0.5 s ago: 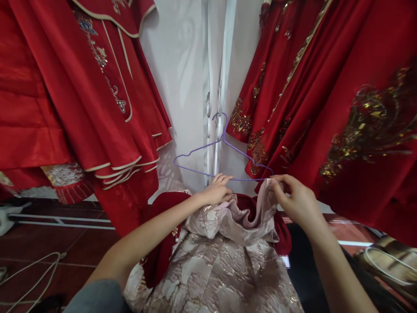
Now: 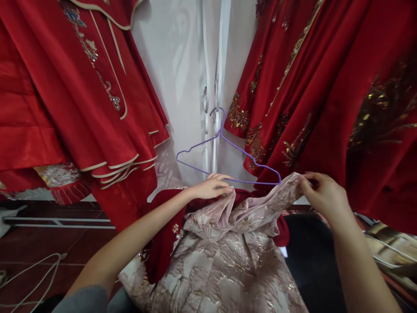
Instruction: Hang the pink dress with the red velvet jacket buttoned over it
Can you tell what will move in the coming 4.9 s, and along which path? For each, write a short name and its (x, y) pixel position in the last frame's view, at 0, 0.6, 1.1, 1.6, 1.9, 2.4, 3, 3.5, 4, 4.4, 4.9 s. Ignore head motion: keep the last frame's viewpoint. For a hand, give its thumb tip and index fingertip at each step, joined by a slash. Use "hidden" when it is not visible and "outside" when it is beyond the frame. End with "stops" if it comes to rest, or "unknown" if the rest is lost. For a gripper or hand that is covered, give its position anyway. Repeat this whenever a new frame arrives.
pink brocade dress: (223, 248) (223, 245) (220, 242) (215, 240) (217, 241) (214, 240) (216, 244) (217, 244) (215, 241) (213, 261) (213, 261)
red velvet jacket: (164, 242) (164, 242) (164, 242) (164, 242) (164, 242) (164, 242) (149, 242) (152, 223) (171, 168) (188, 164) (206, 157)
purple wire hanger: (222, 152) (222, 152) (221, 150) (220, 150) (221, 151) (221, 151) (220, 151) (221, 151) (221, 150) (219, 133) (219, 133)
left hand: (232, 192)/(231, 196) (233, 193)/(230, 200) (195, 162)/(195, 162) (167, 168)/(169, 168) (166, 169)/(168, 168) (172, 156)/(174, 155) (184, 235)/(179, 206) (159, 195)/(156, 197) (183, 130)/(183, 130) (185, 140)/(186, 139) (181, 135)/(182, 136)
right hand: (302, 178)/(300, 180) (281, 161)/(280, 162) (255, 159)/(253, 159) (257, 157)/(256, 157) (257, 157)/(256, 157) (257, 158)/(256, 157) (255, 158)/(254, 159) (256, 158)/(255, 160) (246, 153)/(254, 162) unknown

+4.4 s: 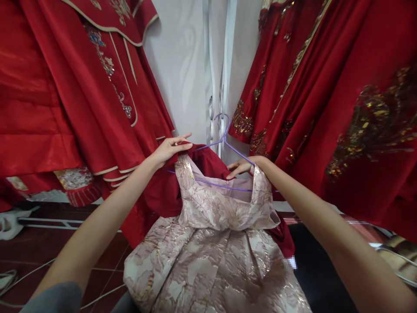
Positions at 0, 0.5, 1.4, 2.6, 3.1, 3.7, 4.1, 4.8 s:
red velvet jacket: (195, 170) (212, 163) (222, 171) (216, 188) (216, 187) (218, 189) (214, 187) (217, 189)
left hand: (192, 146)/(192, 145) (188, 142)/(189, 142) (184, 167)/(181, 165) (216, 188)/(215, 184) (222, 187)/(221, 186) (219, 186)/(221, 185) (220, 184)/(222, 187) (218, 199)/(218, 191)

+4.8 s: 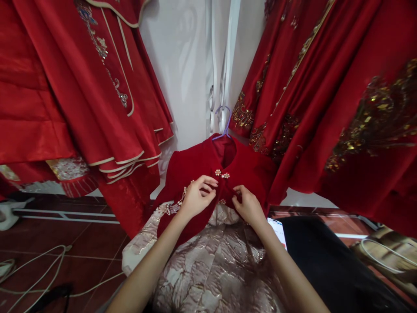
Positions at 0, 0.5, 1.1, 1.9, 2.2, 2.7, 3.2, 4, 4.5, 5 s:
left hand: (216, 191)/(217, 184) (232, 205)/(229, 191) (216, 202)/(216, 200) (196, 189)/(195, 187) (199, 188)/(196, 186) (198, 185)/(196, 184) (201, 190)/(198, 186) (201, 219)/(195, 212) (197, 215)/(198, 214) (198, 217)/(198, 211)
right hand: (236, 197)/(233, 190) (240, 193)/(235, 182) (216, 203)/(219, 196) (214, 200)/(212, 197) (205, 188)/(204, 183) (204, 187)/(201, 183) (203, 186)/(200, 184) (218, 210)/(217, 206) (213, 217)/(217, 214) (204, 212)/(208, 211)

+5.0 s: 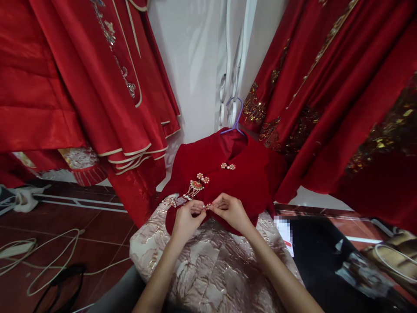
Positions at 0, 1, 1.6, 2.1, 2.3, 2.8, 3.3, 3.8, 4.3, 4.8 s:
left hand: (204, 211)/(204, 206) (196, 202)/(198, 199) (207, 212)/(205, 210) (209, 209)/(207, 208) (201, 187)/(201, 181) (205, 182)/(206, 181) (207, 179)/(208, 178) (217, 185)/(217, 177) (229, 168)/(229, 165) (232, 171)/(232, 169)
right hand: (209, 207)/(213, 206) (227, 197)/(225, 196) (216, 212)/(216, 205) (216, 210)/(216, 207) (222, 215)/(224, 211) (221, 215)/(223, 211) (217, 213)/(220, 210) (229, 225)/(229, 219) (231, 221)/(227, 214) (234, 214)/(231, 208)

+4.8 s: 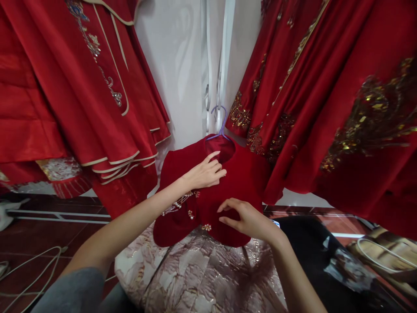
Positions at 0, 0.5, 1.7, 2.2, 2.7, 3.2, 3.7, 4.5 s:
pink brocade dress: (207, 268) (207, 268) (213, 240) (214, 242) (218, 248) (220, 243) stops
red velvet jacket: (211, 191) (210, 190) (178, 185) (166, 196) (161, 233) (166, 228) stops
purple wire hanger: (221, 132) (221, 132) (222, 147) stops
left hand: (220, 176)/(221, 174) (210, 176)/(206, 175) (176, 146)/(174, 148) (153, 158)/(147, 161) (178, 226)/(170, 225) (198, 178)/(198, 179) (186, 170)/(178, 167) (173, 166)/(170, 167)
right hand: (222, 219)/(220, 213) (219, 196)/(215, 194) (248, 167)/(255, 162) (249, 154)/(250, 155) (247, 154)/(249, 154) (249, 152)/(251, 151) (249, 151)/(247, 150) (249, 150)/(246, 148)

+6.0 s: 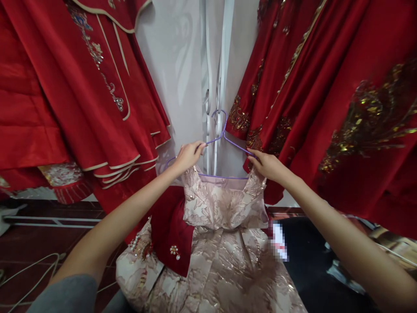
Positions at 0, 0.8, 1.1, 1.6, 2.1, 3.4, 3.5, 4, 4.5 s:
left hand: (205, 145)/(207, 148) (187, 159)/(189, 155) (169, 172)/(166, 181) (219, 182)/(220, 182) (229, 183)/(231, 183) (186, 158)/(185, 157) (176, 161)/(173, 161) (173, 168)/(172, 168) (173, 164)/(173, 163)
right hand: (249, 158)/(248, 150) (286, 173)/(281, 169) (282, 199)/(276, 200) (260, 184)/(258, 183) (294, 171)/(293, 173) (255, 156)/(255, 158) stops

